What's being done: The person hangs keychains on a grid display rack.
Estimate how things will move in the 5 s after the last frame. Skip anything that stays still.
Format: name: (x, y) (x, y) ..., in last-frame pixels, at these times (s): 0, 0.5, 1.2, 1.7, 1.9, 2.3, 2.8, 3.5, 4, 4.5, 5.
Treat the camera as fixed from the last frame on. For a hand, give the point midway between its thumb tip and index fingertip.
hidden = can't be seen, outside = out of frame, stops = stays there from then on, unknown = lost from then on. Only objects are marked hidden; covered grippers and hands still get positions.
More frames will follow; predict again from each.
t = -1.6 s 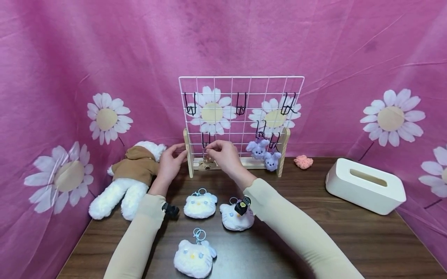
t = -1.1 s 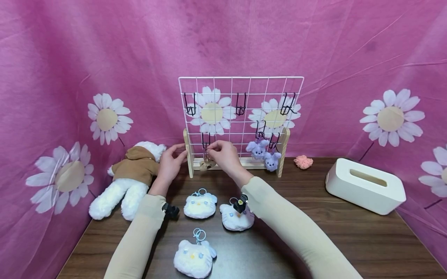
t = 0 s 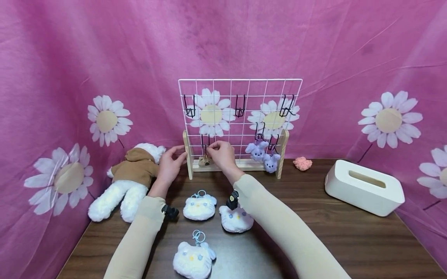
right hand: (211, 149) (215, 154) (225, 171) (232, 182) (233, 187) (235, 196) (236, 201) (236, 205) (236, 205) (237, 202) (239, 201)

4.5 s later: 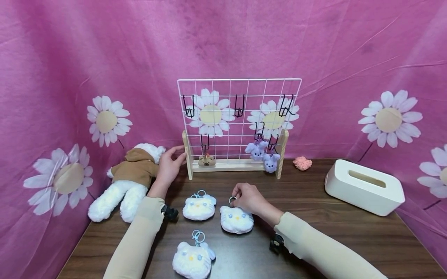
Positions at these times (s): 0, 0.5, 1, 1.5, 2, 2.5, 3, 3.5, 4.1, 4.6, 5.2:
white plush cat keychain: (237, 219) (237, 220) (237, 220) (237, 219) (237, 213) (239, 209) (241, 206) (244, 200) (250, 192) (260, 181) (274, 166)
right hand: (237, 202) (238, 201) (240, 197) (242, 194) (244, 191) (246, 188) (248, 187) (251, 182) (261, 172) (271, 161) (285, 146)

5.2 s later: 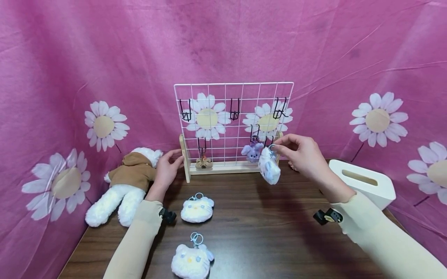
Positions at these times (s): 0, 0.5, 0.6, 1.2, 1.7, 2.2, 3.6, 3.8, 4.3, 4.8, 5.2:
white plush cat keychain: (269, 166) (275, 157) (276, 155) (282, 144) (282, 140) (282, 138) (275, 136) stops
right hand: (279, 147) (287, 134) (289, 131) (297, 117) (297, 116) (294, 115) (290, 112) (292, 112) (293, 121) (279, 138) (255, 162)

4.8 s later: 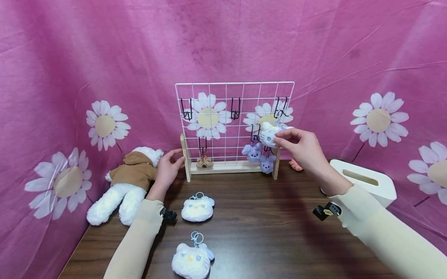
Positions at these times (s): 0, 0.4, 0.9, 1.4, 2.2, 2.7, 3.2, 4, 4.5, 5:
white plush cat keychain: (191, 261) (191, 261) (191, 261) (191, 261) (192, 261) (192, 261) (192, 261) (194, 243) (201, 230) (208, 218)
right hand: (280, 138) (256, 162) (224, 199) (210, 228) (200, 242) (202, 242) (198, 236) (196, 224) (199, 218) (210, 204)

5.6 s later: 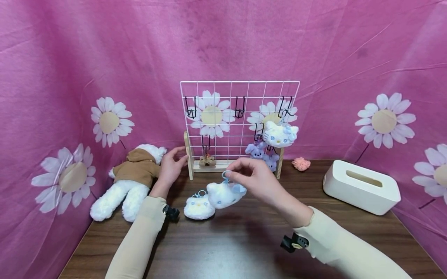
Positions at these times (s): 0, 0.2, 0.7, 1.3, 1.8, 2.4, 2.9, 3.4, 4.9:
white plush cat keychain: (226, 194) (232, 183) (236, 160) (239, 145) (241, 141) (239, 141) (239, 137) stops
right hand: (231, 175) (236, 161) (240, 135) (246, 117) (248, 114) (249, 114) (249, 112) (248, 111) (240, 140)

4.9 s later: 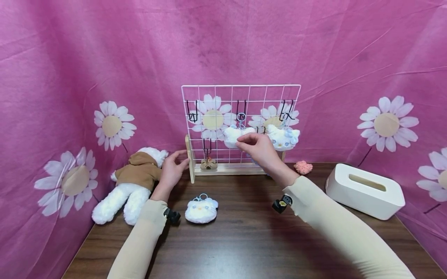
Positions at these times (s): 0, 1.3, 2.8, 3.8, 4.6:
right hand: (241, 143) (208, 191) (208, 197) (202, 194) (195, 189)

